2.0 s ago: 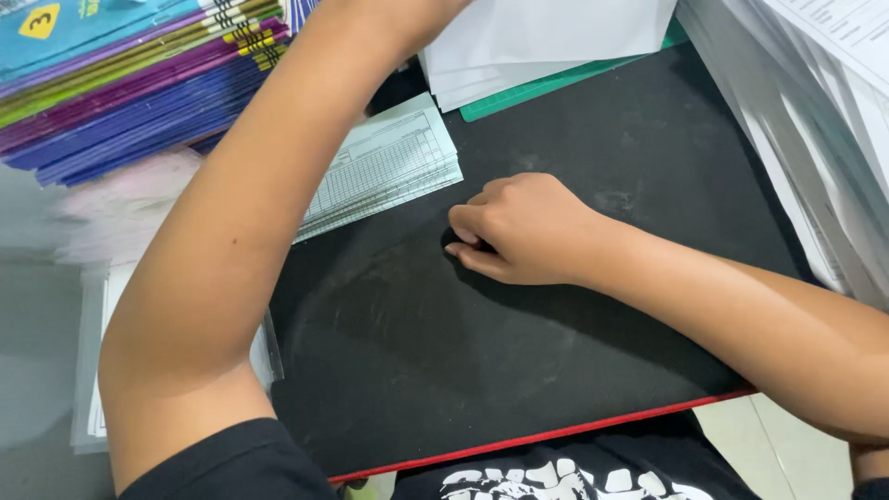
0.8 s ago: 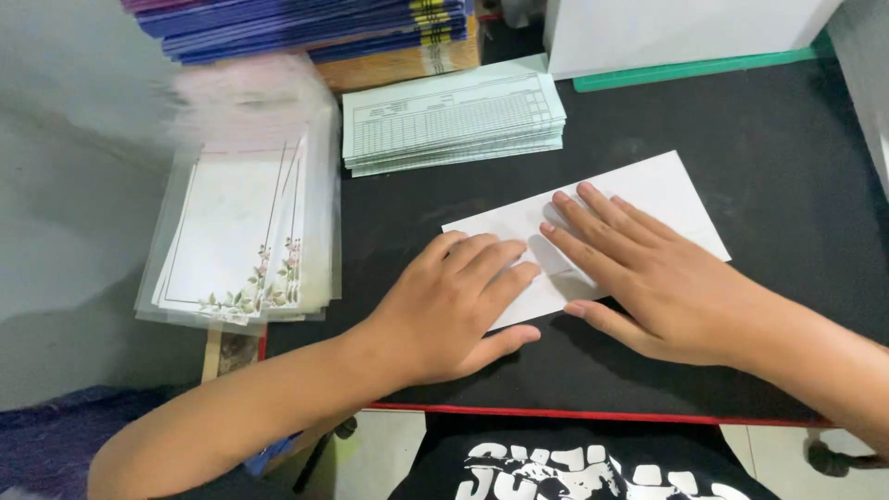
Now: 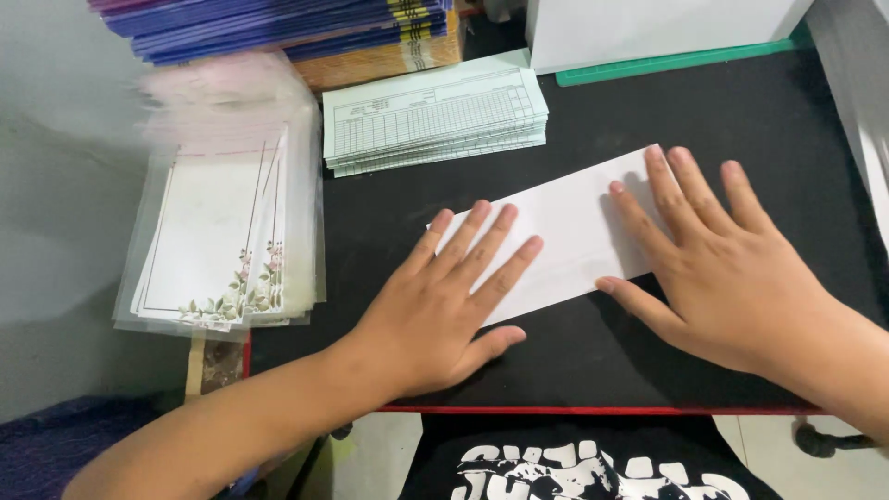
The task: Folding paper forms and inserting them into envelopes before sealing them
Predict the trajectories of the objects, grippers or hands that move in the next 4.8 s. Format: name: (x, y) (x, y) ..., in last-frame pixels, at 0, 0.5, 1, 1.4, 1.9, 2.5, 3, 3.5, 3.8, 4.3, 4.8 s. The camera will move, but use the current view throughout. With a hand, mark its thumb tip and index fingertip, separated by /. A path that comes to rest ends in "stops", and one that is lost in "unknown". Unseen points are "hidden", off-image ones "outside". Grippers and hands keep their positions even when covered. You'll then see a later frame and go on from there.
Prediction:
left hand: (525, 335)/(538, 243) (529, 310)/(558, 240) (540, 360)/(569, 259) (538, 356)/(572, 262) (534, 349)/(571, 263) (531, 348)/(566, 264) (531, 347)/(566, 266) (523, 312)/(545, 238) (522, 317)/(535, 261) (525, 313)/(518, 216) (522, 321)/(512, 203)
right hand: (606, 292)/(614, 183) (578, 262)/(547, 189) (575, 268)/(573, 165) (577, 269)/(575, 163) (578, 269)/(575, 166) (582, 270)/(572, 167) (580, 272)/(572, 166) (577, 270)/(556, 180) (574, 268)/(573, 217) (576, 279)/(571, 180) (584, 212)/(609, 171)

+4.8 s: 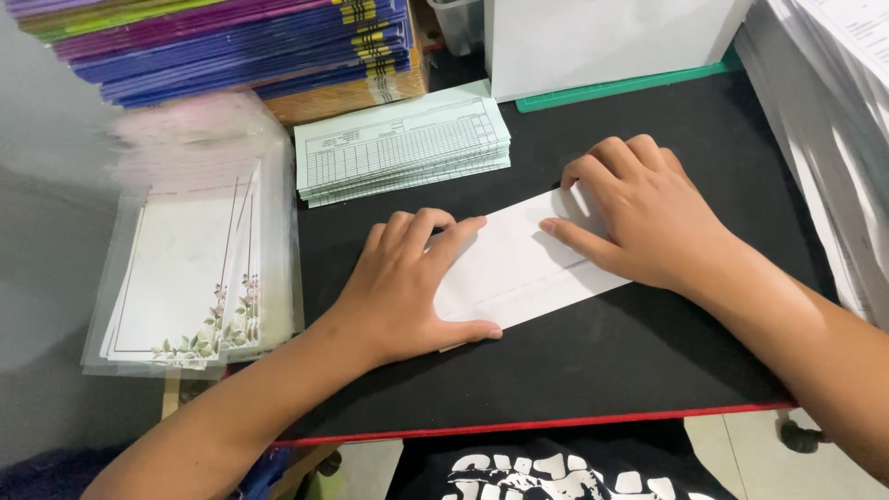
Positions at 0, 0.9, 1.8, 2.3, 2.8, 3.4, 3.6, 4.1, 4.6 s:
white envelope: (528, 260) (512, 150) (502, 318) stops
left hand: (497, 337)/(480, 224) (466, 276)/(430, 189) (479, 288)/(480, 245) (444, 279)/(461, 265) (427, 262)/(421, 303) (419, 258)/(422, 306) (448, 287)/(431, 298) (412, 276)/(416, 317) (401, 279)/(411, 323)
right hand: (549, 229)/(569, 189) (619, 162)/(622, 170) (532, 295)/(517, 259) (546, 281)/(540, 257) (548, 283)/(544, 256) (549, 282)/(540, 256) (556, 282)/(542, 259) (555, 281)/(543, 263) (561, 281)/(553, 261)

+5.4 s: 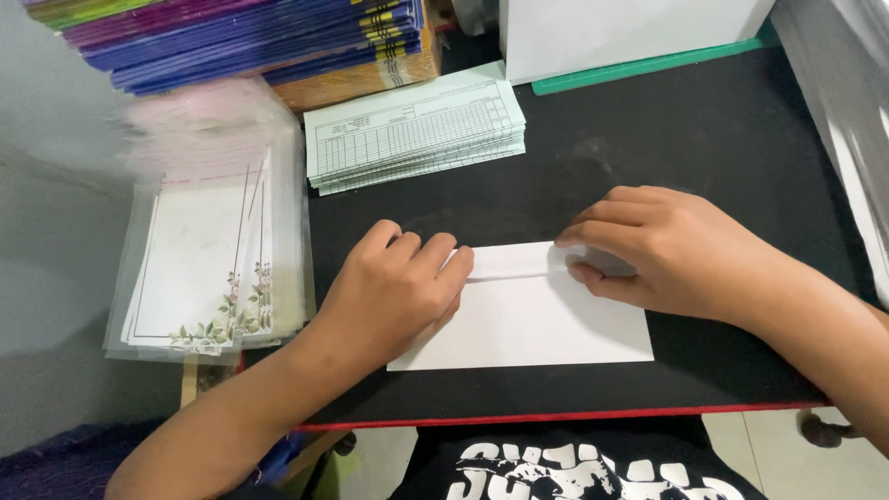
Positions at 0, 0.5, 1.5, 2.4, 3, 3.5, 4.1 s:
left hand: (437, 263)/(440, 268) (441, 227)/(468, 224) (504, 320)/(451, 268) (511, 338)/(453, 271) (519, 365)/(447, 272) (517, 366)/(449, 271) (517, 366)/(456, 275)
right hand: (576, 269)/(565, 247) (581, 233)/(562, 200) (567, 276)/(554, 246) (565, 277)/(560, 253) (549, 300)/(550, 249) (546, 304)/(567, 274) (543, 304)/(546, 263)

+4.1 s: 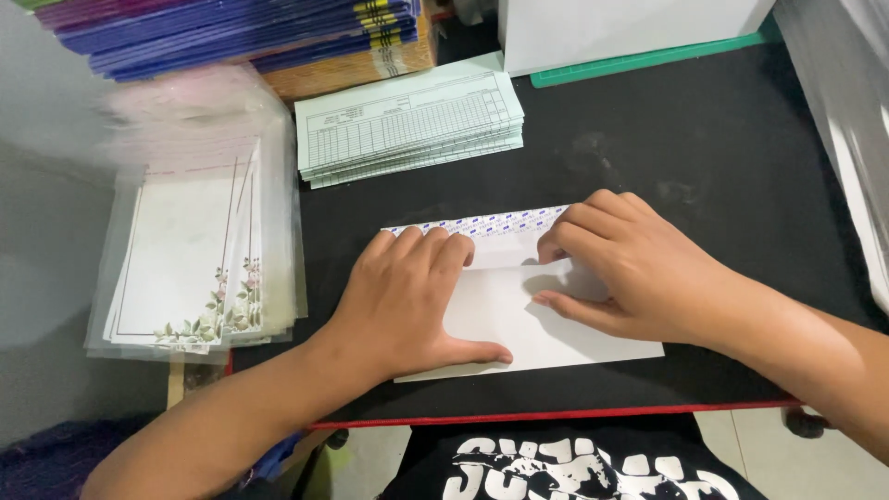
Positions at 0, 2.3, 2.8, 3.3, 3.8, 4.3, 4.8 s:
white envelope: (521, 289) (502, 290) (512, 290) (506, 296) (527, 294) stops
thick stack of printed papers: (846, 104) hidden hidden outside outside outside outside
left hand: (514, 364)/(453, 271) (486, 349)/(464, 249) (496, 344)/(479, 248) (487, 350)/(468, 255) (507, 341)/(488, 250) stops

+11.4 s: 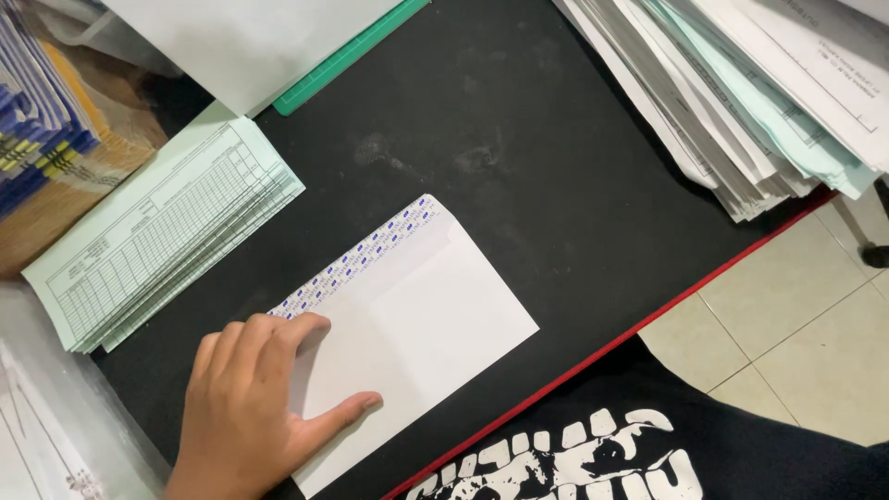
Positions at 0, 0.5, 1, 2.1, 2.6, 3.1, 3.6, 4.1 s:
white envelope: (392, 337) (393, 344) (360, 339) (309, 426) (309, 430) stops
small bunch of folded green forms: (161, 228) (161, 228) (161, 228) (148, 246) (138, 255) (181, 325) (267, 242) (240, 273)
left hand: (374, 399)/(314, 326) (378, 403)/(314, 329) (393, 408)/(314, 344) (112, 327)/(136, 294) (91, 321)/(122, 309) (50, 380)/(73, 383) (285, 370)/(229, 339) (168, 404)/(160, 383)

